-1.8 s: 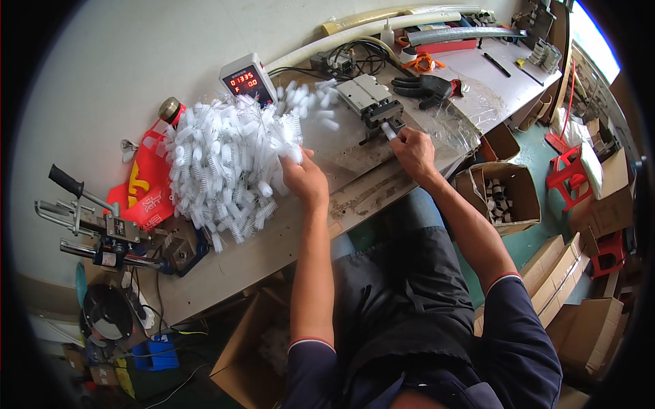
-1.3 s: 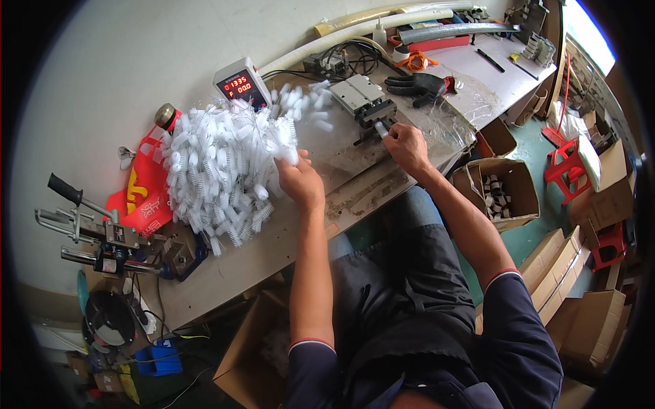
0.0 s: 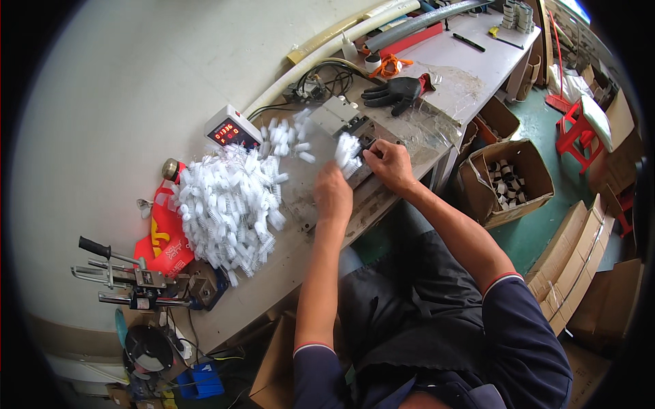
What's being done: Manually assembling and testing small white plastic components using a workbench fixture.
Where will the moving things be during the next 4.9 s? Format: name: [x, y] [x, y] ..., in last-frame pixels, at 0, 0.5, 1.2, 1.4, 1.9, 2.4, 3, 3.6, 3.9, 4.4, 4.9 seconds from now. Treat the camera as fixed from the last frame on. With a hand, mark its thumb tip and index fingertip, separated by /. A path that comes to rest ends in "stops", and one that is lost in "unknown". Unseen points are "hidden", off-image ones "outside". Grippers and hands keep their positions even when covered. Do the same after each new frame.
bunch of small white brushes: [348, 153] [270, 177] [268, 179] [267, 180] [271, 175] [270, 177] [273, 177] [278, 174] [324, 151] [359, 146] [272, 180]
small white bristle brush: hidden hidden [314, 190] [312, 186] [355, 172] [365, 150] [364, 146] hidden hidden hidden hidden
left hand: [337, 175]/[334, 166] [281, 182]/[286, 181] [283, 185]/[285, 182] [282, 185]/[284, 182] [284, 181]/[288, 179] [284, 182]/[287, 180] [285, 181]/[287, 178] [289, 181]/[291, 176] [323, 173]/[319, 162] [347, 167]/[347, 162] [290, 181]/[293, 178]
right hand: [368, 155]/[373, 156] [311, 165]/[308, 159] [329, 184]/[325, 180] [326, 185]/[324, 181] [363, 183]/[373, 181] [376, 158]/[379, 158] [373, 155]/[377, 155] [372, 151]/[378, 153] [371, 152]/[377, 153] [371, 151]/[376, 152] [360, 157]/[365, 158]

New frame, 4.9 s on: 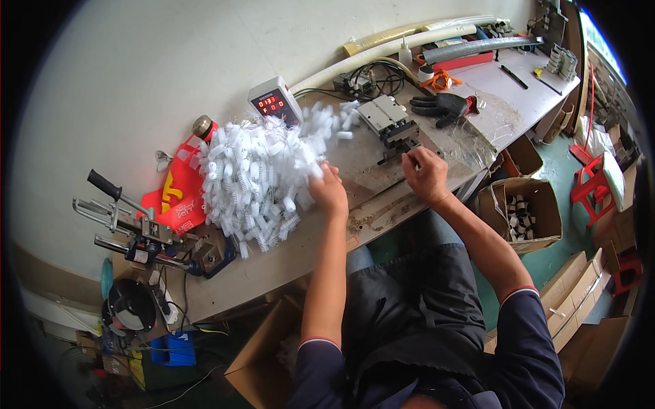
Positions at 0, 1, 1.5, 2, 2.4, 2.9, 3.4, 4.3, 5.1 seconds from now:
bunch of small white brushes: [309, 160] [307, 161] [307, 160] [305, 163] [306, 163] [305, 163] [308, 159] [310, 160] [371, 145]
small white bristle brush: hidden [356, 159] [348, 165] [347, 164] [346, 163] [344, 162] [407, 157] [406, 150] hidden
left hand: [327, 164]/[330, 163] [319, 165]/[324, 164] [322, 166]/[327, 165] [318, 166]/[323, 165] [318, 167]/[322, 165] [320, 167]/[326, 167] [322, 166]/[327, 164] [324, 165]/[329, 164] [368, 164]/[367, 158]
right hand: [403, 157]/[407, 159] [355, 166]/[356, 155] [343, 151]/[354, 149] [343, 161]/[352, 155] [342, 159]/[344, 157] [360, 174]/[363, 174] [415, 170]/[418, 170] [415, 162]/[418, 163] [409, 154]/[413, 157]

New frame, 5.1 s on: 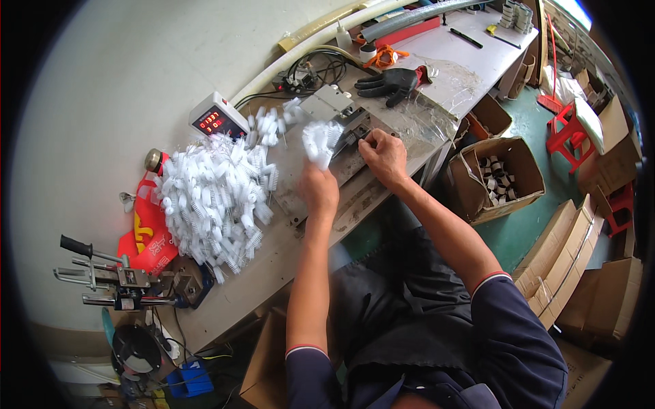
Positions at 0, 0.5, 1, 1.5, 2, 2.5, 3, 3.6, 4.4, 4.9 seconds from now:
bunch of small white brushes: [320, 141] [349, 141] [311, 148] [293, 160] [276, 166] [252, 179] [241, 184] [243, 183] [250, 178] [269, 172]
small white bristle brush: hidden hidden hidden hidden hidden hidden hidden [289, 181] [308, 179] [361, 151]
left hand: [321, 162]/[319, 155] [337, 162]/[337, 156] [325, 163]/[330, 165] [309, 170]/[316, 169] [289, 176]/[297, 177] [265, 185]/[276, 190] [247, 200]/[255, 202] [253, 193]/[265, 193] [264, 187]/[276, 188] [284, 178]/[294, 182]
right hand: [362, 142]/[368, 144] [359, 144]/[365, 145] [359, 144]/[364, 146] [359, 144]/[365, 147] [360, 144]/[367, 146] [336, 171]/[343, 169] [280, 183]/[278, 179] [293, 190]/[296, 178] [322, 186]/[324, 178] [372, 163]/[378, 163]

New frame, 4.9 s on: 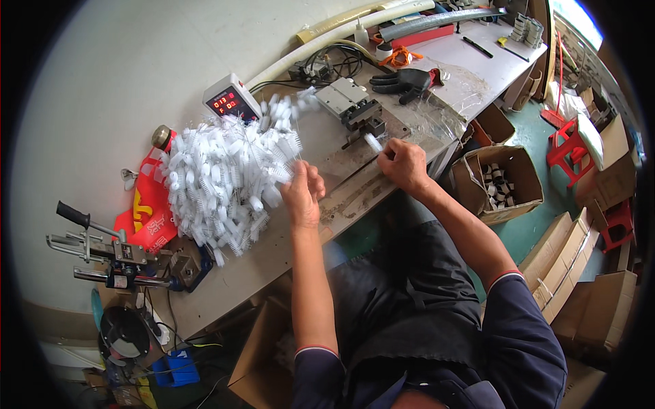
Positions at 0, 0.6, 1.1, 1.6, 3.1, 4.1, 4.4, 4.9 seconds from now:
bunch of small white brushes: [281, 155] [287, 155] [287, 156] [294, 155] [326, 144] [279, 348] hidden hidden
left hand: [296, 162]/[305, 167] [301, 162]/[311, 167] [301, 161]/[312, 167] [306, 163]/[311, 156] [337, 155]/[343, 163] [291, 350]/[297, 350] [298, 355]/[292, 355] [253, 268]/[240, 261]
right hand: [382, 155]/[388, 156] [381, 145]/[384, 146] [380, 141]/[385, 143] [374, 137]/[381, 141] [370, 135]/[376, 139] [380, 125]/[385, 131] [377, 128]/[384, 134] [375, 133]/[383, 138]

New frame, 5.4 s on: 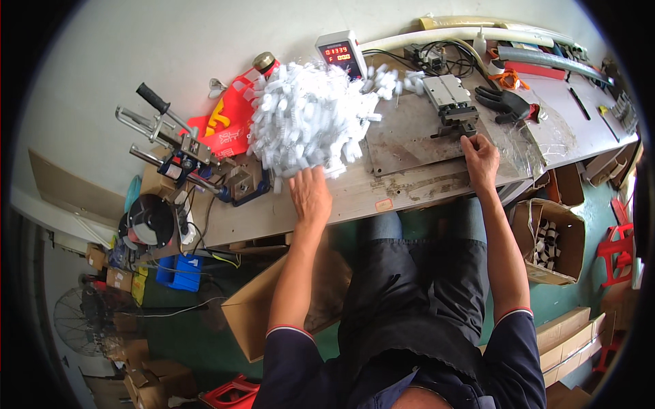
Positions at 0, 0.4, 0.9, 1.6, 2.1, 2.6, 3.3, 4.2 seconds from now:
small white bristle brush: hidden [324, 184] [387, 140] [427, 121] [427, 121] [430, 124] [457, 139] [460, 138]
left hand: [322, 179]/[321, 171] [318, 194]/[314, 182] [379, 150]/[375, 136] [338, 163]/[334, 149] [373, 134]/[368, 119] [419, 139]/[412, 136] [442, 160]/[440, 166] [425, 124]/[423, 122]
right hand: [464, 138]/[467, 143] [462, 139]/[466, 145] [462, 140]/[465, 145] [459, 141]/[464, 146] [458, 142]/[463, 147] [456, 142]/[461, 148] [453, 155]/[453, 160] [465, 151]/[470, 154]

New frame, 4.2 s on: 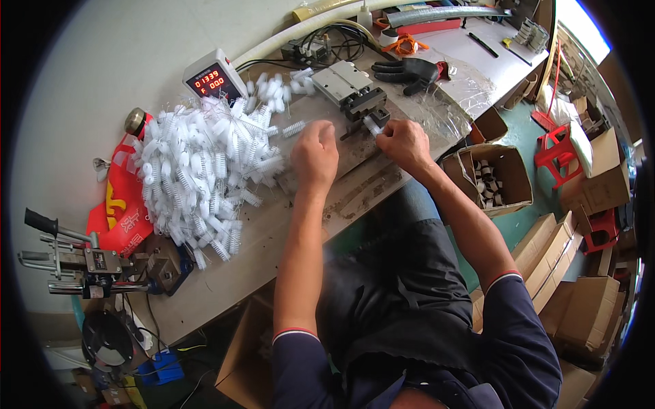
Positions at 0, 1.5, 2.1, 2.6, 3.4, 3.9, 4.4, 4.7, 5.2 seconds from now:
small white bristle brush: [372, 126] [370, 124] [366, 121] [362, 118] [289, 109] [272, 119] [282, 119] [286, 117] [313, 125]
small white bristle brush: [294, 129] [294, 129] [294, 129] [294, 129] [294, 128] [366, 135] [370, 125] [372, 124] hidden
left hand: [330, 126]/[326, 125] [326, 129]/[323, 128] [352, 134]/[346, 132] [347, 134]/[346, 129] [289, 134]/[282, 124] [285, 139]/[269, 127] [292, 138]/[280, 124] [295, 136]/[283, 123] [318, 133]/[311, 134]

